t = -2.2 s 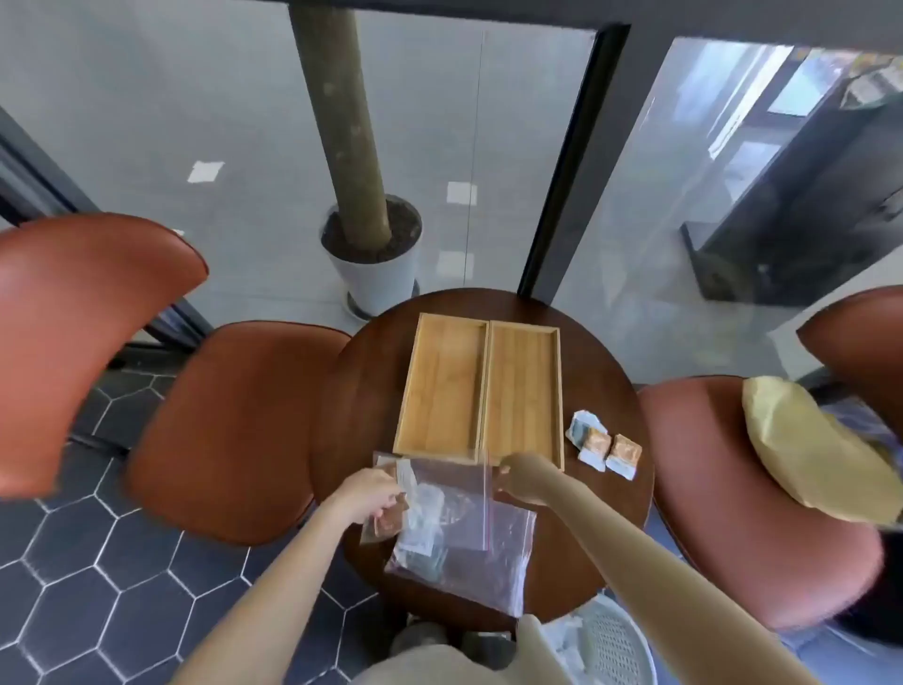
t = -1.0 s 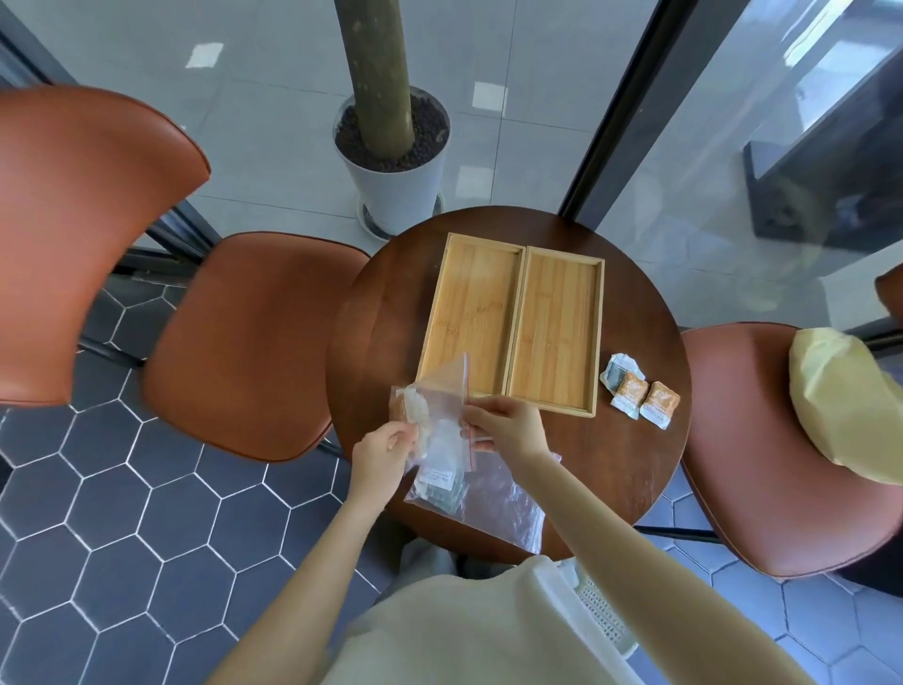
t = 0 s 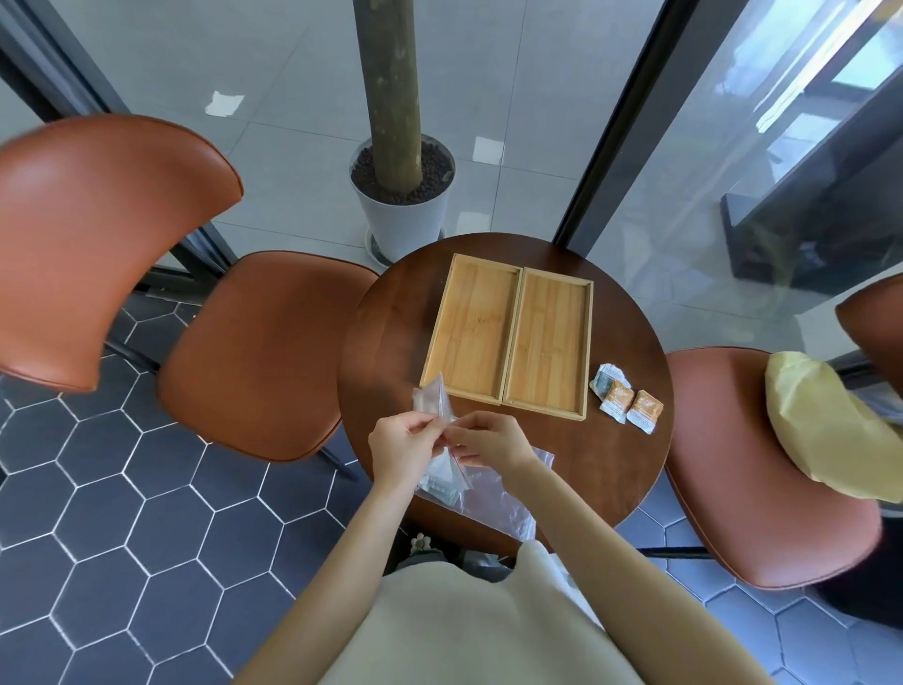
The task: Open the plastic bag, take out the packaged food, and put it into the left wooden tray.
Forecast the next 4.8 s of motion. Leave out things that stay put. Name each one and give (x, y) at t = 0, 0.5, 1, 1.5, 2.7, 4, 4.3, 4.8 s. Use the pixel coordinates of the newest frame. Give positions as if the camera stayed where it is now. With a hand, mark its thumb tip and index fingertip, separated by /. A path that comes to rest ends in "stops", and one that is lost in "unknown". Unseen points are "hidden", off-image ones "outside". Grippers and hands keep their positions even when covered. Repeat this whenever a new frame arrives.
clear zip bag: (437, 424) (456, 422) (474, 413) (503, 376) (503, 334) (533, 295) (512, 344) (493, 393)
bunch of orange snack packets: (434, 428) (445, 439) (447, 440) (511, 426) (526, 359) (479, 323) (481, 316) (477, 325)
left hand: (441, 419)/(440, 415) (414, 429)/(410, 424) (459, 366)/(458, 363) (449, 318)/(458, 314) (446, 403)/(433, 359) (477, 320)/(458, 322) (469, 343)/(469, 345) (441, 394)/(442, 389)
right hand: (445, 431)/(448, 433) (510, 410)/(507, 405) (531, 403)/(497, 410) (525, 397)/(495, 394) (552, 332)/(562, 337) (579, 298)/(573, 290) (561, 341)/(554, 336) (601, 379)/(569, 391)

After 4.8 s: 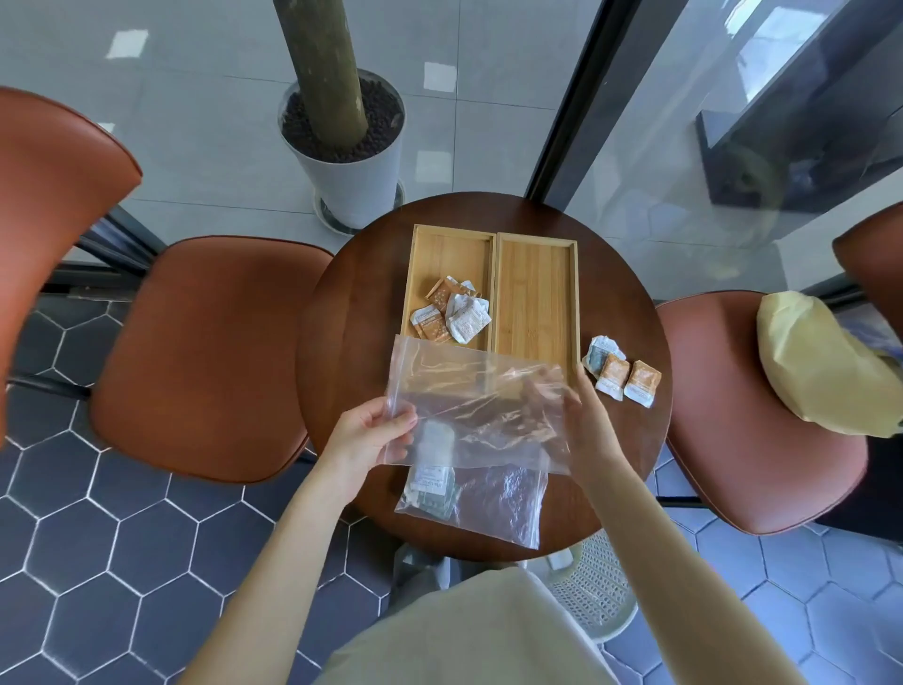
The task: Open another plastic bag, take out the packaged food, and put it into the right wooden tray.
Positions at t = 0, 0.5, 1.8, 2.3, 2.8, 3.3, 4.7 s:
clear zip bag: (480, 405) (382, 444) (366, 440) (374, 443) stops
clear zip bag: (474, 494) (474, 494) (478, 477) (510, 472) (503, 443) (493, 454) (491, 465)
bunch of green snack packets: (430, 470) (430, 470) (434, 464) (476, 477) (474, 457) (474, 472) (491, 515)
left hand: (418, 415)/(418, 409) (331, 450)/(328, 453) (440, 474)/(407, 424) (441, 486)/(409, 424) (436, 481)/(411, 426) (434, 469)/(425, 428) (502, 459)/(505, 460)
right hand: (602, 372)/(563, 383) (448, 470)/(453, 467) (516, 496)/(543, 496) (534, 485)/(530, 478) (522, 455)/(522, 468) (522, 459)/(506, 459) (502, 464)/(514, 476)

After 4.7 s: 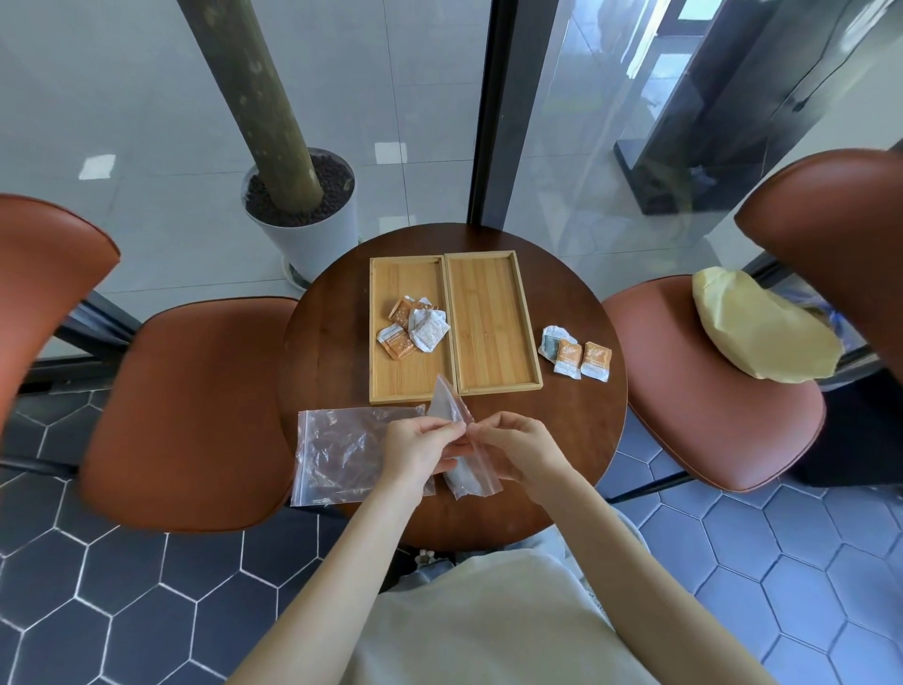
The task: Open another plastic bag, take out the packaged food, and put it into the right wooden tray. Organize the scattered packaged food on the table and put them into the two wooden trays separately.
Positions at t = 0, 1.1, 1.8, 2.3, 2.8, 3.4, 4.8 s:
clear zip bag: (463, 445) (491, 441) (495, 387) (538, 341) (522, 313) (541, 280) (422, 433)
bunch of green snack packets: (463, 477) (460, 457) (527, 424) (572, 385) (501, 339) (491, 328) (491, 328)
left hand: (464, 425)/(467, 425) (468, 406)/(470, 403) (443, 350)/(449, 346) (470, 405)/(459, 368) (469, 426)/(459, 375) (464, 424)/(460, 377) (382, 452)/(373, 430)
right hand: (465, 429)/(476, 437) (547, 409)/(530, 415) (534, 419)/(515, 417) (569, 372)/(567, 372) (551, 334)/(543, 336) (553, 286)/(544, 279) (482, 442)/(477, 441)

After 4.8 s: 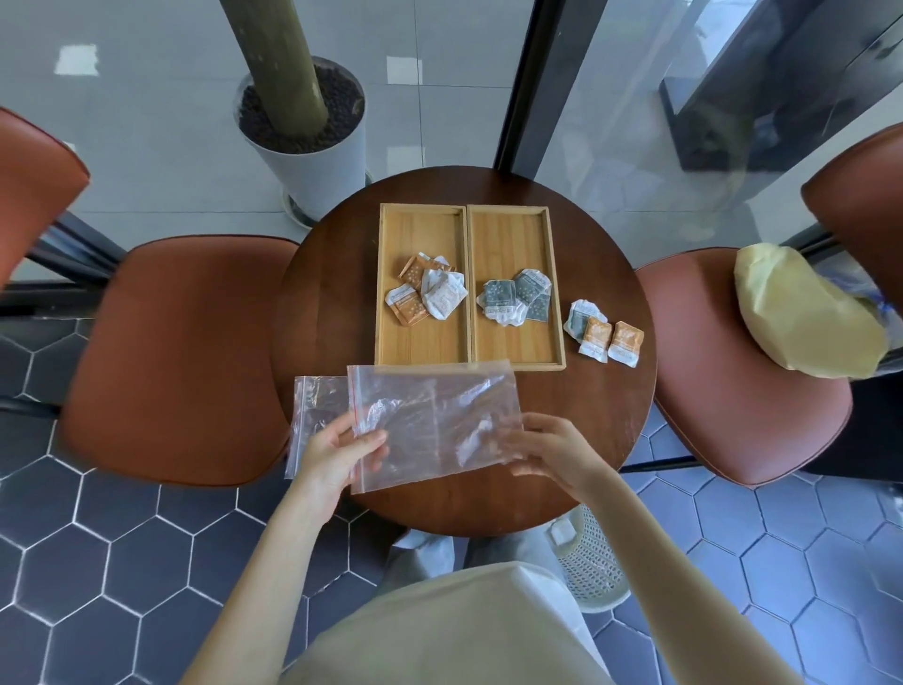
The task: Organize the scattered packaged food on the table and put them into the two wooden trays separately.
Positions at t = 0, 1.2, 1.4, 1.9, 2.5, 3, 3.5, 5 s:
clear zip bag: (435, 424) (363, 425) (366, 424) (378, 406) stops
orange and white snack packet: (595, 339) (595, 339) (595, 339) (595, 339) (595, 339) (600, 352) (559, 343) hidden
orange and white snack packet: (625, 343) (625, 343) (625, 343) (625, 343) (625, 343) (628, 347) (582, 324) (444, 340)
left hand: (387, 437)/(379, 410) (422, 472)/(430, 406) (422, 447)/(432, 404) (507, 369)/(498, 365) (596, 349)/(595, 307) (579, 360)/(592, 333) (555, 334)/(556, 321) (436, 333)/(417, 299)
right hand: (500, 434)/(493, 431) (439, 457)/(443, 450) (461, 449)/(459, 449) (561, 372)/(545, 362) (633, 354)/(633, 317) (628, 352)/(629, 336) (593, 318)/(582, 312) (448, 306)/(450, 283)

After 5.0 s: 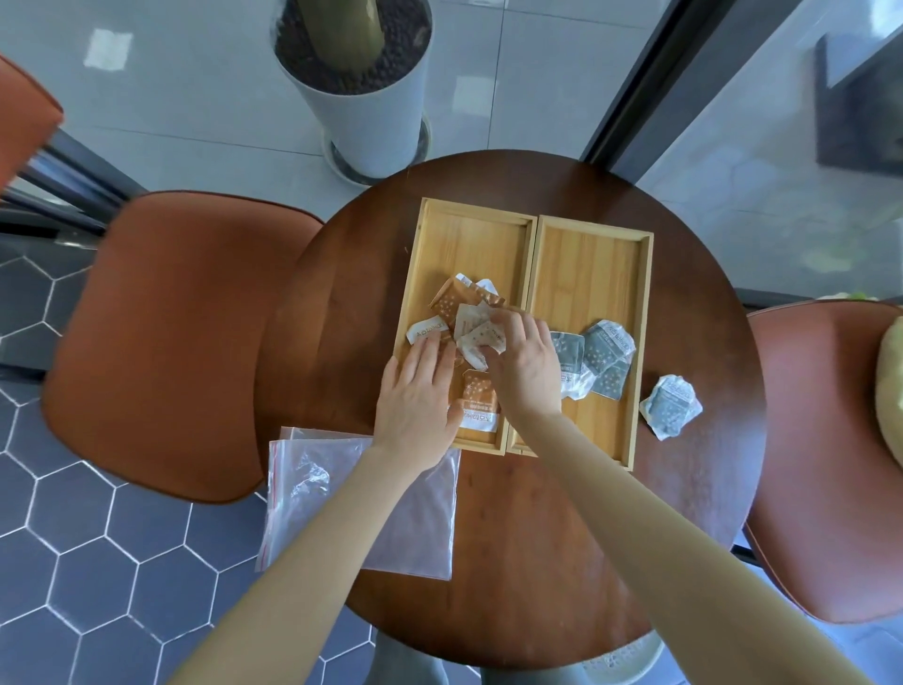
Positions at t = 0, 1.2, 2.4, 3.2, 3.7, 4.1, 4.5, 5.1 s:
green and white snack packet: (670, 407) (670, 407) (670, 407) (679, 410) (560, 421) (558, 418) (551, 413) (551, 413)
green and white snack packet: hidden hidden (689, 394) (695, 389) (617, 419) (596, 420) stops
left hand: (465, 395)/(449, 342) (455, 356)/(449, 314) (665, 418)/(660, 371) (675, 392)/(665, 390) (547, 404)/(548, 399) (563, 409)/(561, 366) (559, 395)/(546, 341) (396, 458)/(394, 448)
right hand: (488, 356)/(497, 328) (481, 384)/(486, 361) (703, 417)/(712, 399) (718, 398)/(711, 397) (642, 406)/(638, 404) (607, 422)/(610, 393) (592, 436)/(595, 393) (480, 504)/(476, 489)

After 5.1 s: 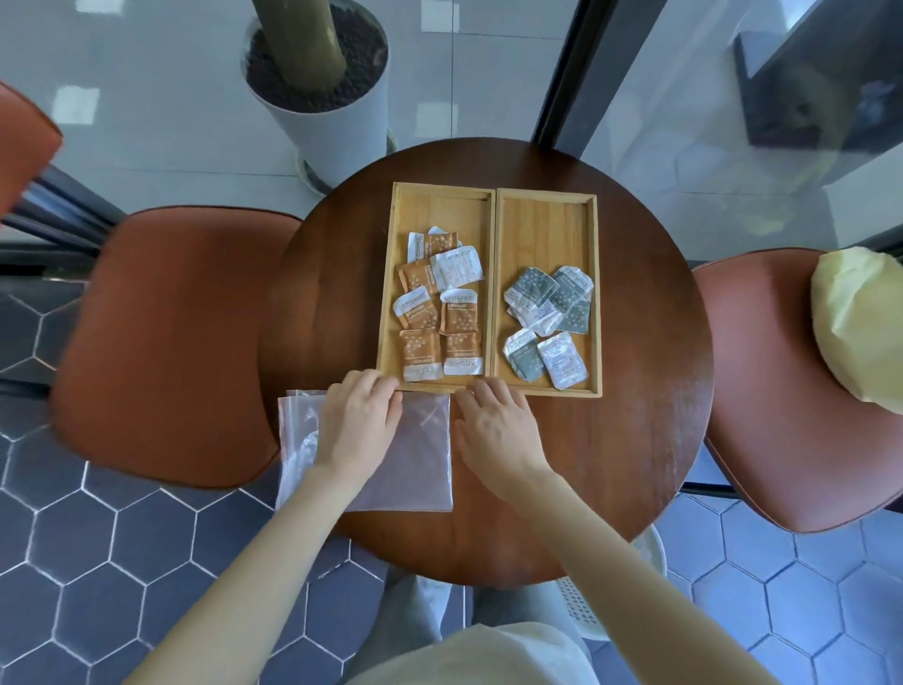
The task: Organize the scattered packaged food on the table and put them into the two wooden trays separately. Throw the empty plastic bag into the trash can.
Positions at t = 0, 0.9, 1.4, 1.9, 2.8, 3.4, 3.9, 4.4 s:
clear zip bag: (372, 455) (367, 448) (355, 456) (356, 495) (386, 545) (459, 495) (498, 518) (694, 681)
clear zip bag: (372, 459) (366, 452) (354, 461) (352, 502) (384, 573) (458, 505) (498, 526) outside
left hand: (394, 403)/(391, 395) (296, 457)/(278, 450) (285, 467)/(294, 463) (301, 471)/(314, 471) (260, 298)/(356, 335) (413, 456)/(404, 389) (444, 461)/(443, 436) (602, 633)/(606, 599)
right hand: (471, 435)/(467, 421) (423, 506)/(433, 447) (425, 460)/(421, 422) (422, 459)/(423, 437) (500, 480)/(485, 463) (531, 462)/(538, 422) (574, 486)/(563, 456) (721, 575)/(715, 578)

